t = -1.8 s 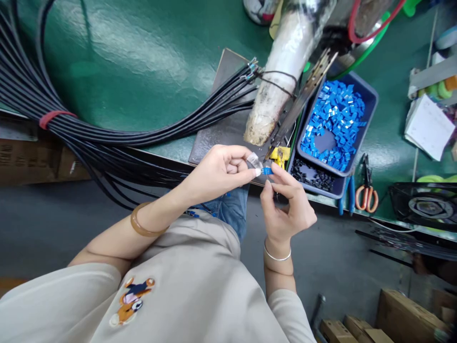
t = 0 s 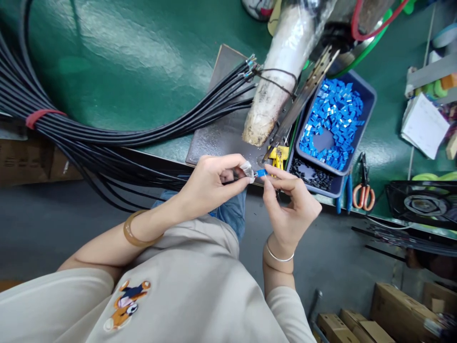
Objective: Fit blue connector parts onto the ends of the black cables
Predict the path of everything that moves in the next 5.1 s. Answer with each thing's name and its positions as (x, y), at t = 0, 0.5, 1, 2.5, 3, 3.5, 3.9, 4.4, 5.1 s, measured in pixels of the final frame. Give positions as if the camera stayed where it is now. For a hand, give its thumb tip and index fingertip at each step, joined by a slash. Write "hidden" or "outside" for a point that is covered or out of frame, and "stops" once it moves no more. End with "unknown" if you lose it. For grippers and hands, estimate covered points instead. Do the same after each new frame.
blue connector: (261, 172) (264, 161) (264, 163) (263, 165) hidden hidden hidden hidden hidden
black cable: hidden hidden hidden hidden hidden (150, 44) (227, 216) (222, 170) (225, 178)
thin solder wire: (262, 173) (262, 169) (262, 171) (266, 173) (342, 221) (357, 211) (333, 145) (326, 159) (297, 157)
left hand: (251, 181)/(247, 182) (252, 167)/(251, 169) (252, 169)/(248, 170) (253, 173)/(250, 174) (227, 157)/(226, 159) (178, 78)/(177, 89) (242, 239)/(247, 236) (244, 182)/(242, 171) (251, 180)/(246, 189)
right hand: (266, 185)/(267, 187) (264, 177)/(263, 179) (263, 178)/(263, 181) (264, 179)/(265, 183) (431, 324)/(415, 263) (354, 230)/(320, 219) (322, 178)/(319, 180) (320, 178)/(320, 179) (318, 183)/(318, 181)

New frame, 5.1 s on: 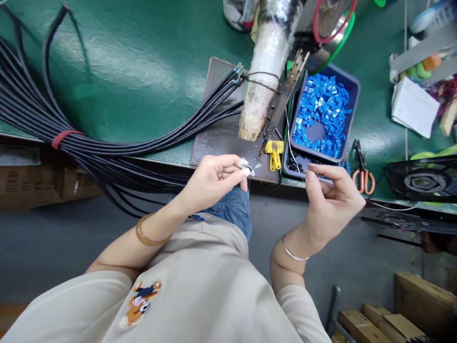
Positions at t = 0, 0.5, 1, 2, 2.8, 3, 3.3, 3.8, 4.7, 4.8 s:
black cable: (227, 173) (200, 188) (202, 176) (229, 174) (234, 176) (233, 176) (230, 175) (230, 176) (233, 185) (233, 185)
thin solder wire: (291, 148) (314, 126) (316, 132) (271, 157) (270, 158) (269, 158) (268, 157) (266, 160) (272, 161) (272, 161)
left hand: (251, 173)/(247, 181) (256, 193)/(258, 196) (217, 161)/(220, 169) (252, 177)/(249, 179) (254, 183)/(246, 171) (255, 183)/(247, 176) (253, 178)/(245, 176) (253, 180)/(247, 177) (254, 187)/(251, 187) (255, 187)/(251, 187)
right hand: (313, 168)/(313, 167) (315, 165)/(313, 166) (306, 166)/(307, 165) (263, 177)/(262, 176) (257, 176)/(257, 179) (256, 176)/(257, 180) (255, 176)/(255, 180) (254, 177)/(255, 181) (260, 183)/(261, 185) (261, 183)/(261, 184)

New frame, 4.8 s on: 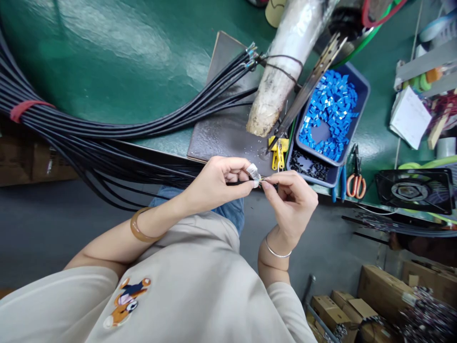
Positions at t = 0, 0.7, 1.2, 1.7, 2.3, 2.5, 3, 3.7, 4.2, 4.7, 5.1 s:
black cable: (234, 183) (235, 182) (234, 182) (234, 188) (230, 183) (199, 199) (209, 196) (229, 176) (239, 170) stops
small black plastic part: (263, 180) (264, 177) (264, 176) (259, 189) (258, 183) (264, 215) (213, 194) (242, 169) hidden hidden hidden
thin solder wire: (278, 160) (279, 158) (279, 158) (278, 161) (319, 184) (326, 129) hidden hidden (306, 151) (271, 173) (269, 171)
left hand: (258, 186)/(253, 186) (259, 181)/(258, 184) (260, 181)/(257, 183) (252, 192)/(251, 183) (254, 194)/(249, 189) (251, 213)/(249, 221) (212, 204)/(203, 199) (243, 172)/(238, 171) (260, 169)/(255, 170) (260, 173)/(255, 174) (261, 177)/(254, 177)
right hand: (264, 182)/(264, 184) (271, 178)/(273, 174) (267, 178)/(267, 175) (263, 188)/(263, 186) (324, 205)/(342, 190) (321, 177)/(324, 176) (324, 119)/(322, 124) (326, 128)/(327, 133) (279, 177)/(277, 176) (275, 181)/(277, 182) (272, 178)/(274, 178)

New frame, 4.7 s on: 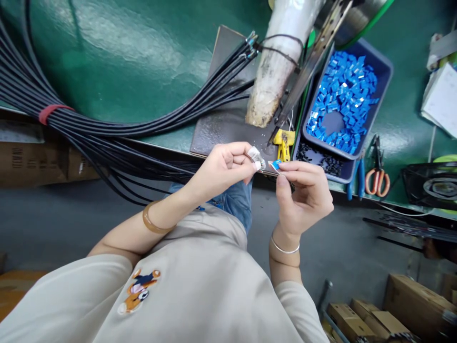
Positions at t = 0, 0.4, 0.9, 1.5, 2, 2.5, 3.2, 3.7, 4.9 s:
black cable: (239, 166) (238, 167) (238, 165) (243, 156) (246, 149) (243, 145) (243, 146) stops
blue connector: (276, 165) (274, 163) (268, 161) (268, 154) (271, 147) (270, 146) (270, 146) stops
thin solder wire: (272, 166) (271, 164) (263, 165) (269, 162) (272, 156) stops
left hand: (262, 166)/(257, 168) (262, 170)/(255, 171) (262, 172)/(251, 173) (266, 162)/(256, 165) (267, 153)/(258, 158) (267, 151)/(256, 155) (266, 152)/(257, 155) stops
right hand: (278, 174)/(279, 175) (274, 172)/(275, 171) (267, 172)/(267, 172) (271, 168)/(271, 172) (274, 162)/(274, 167) (273, 160)/(273, 164) stops

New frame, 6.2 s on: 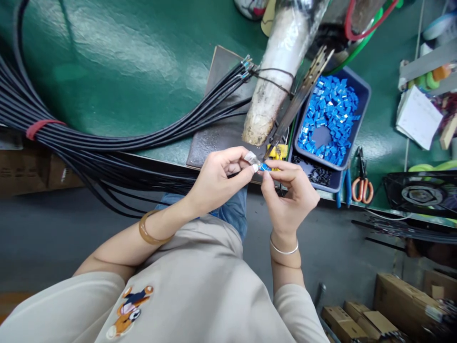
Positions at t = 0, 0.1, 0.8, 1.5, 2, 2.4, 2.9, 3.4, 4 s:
black cable: (234, 173) (235, 172) (234, 171) (235, 171) (237, 170) (236, 172) (241, 165) (238, 164) (238, 169)

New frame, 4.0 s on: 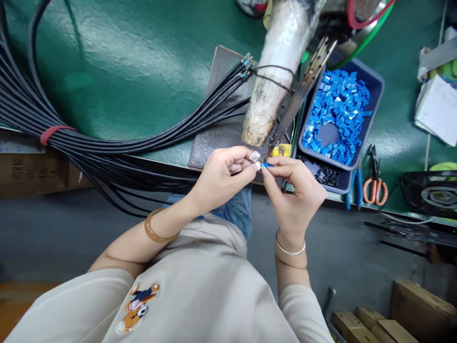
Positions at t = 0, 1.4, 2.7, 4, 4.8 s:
black cable: (239, 171) (195, 204) (233, 190) (228, 188) (223, 179)
blue connector: (266, 165) (216, 180) (256, 187) (262, 181) (258, 182)
thin solder wire: hidden (323, 202) (287, 169) (287, 164) (293, 170)
left hand: (259, 168)/(255, 172) (204, 204)/(212, 205) (248, 190)/(246, 195) (255, 191)/(245, 189) (251, 190)/(250, 183)
right hand: (267, 170)/(265, 175) (307, 236)/(306, 234) (262, 195)/(256, 183) (265, 193)/(264, 183) (311, 200)/(302, 197)

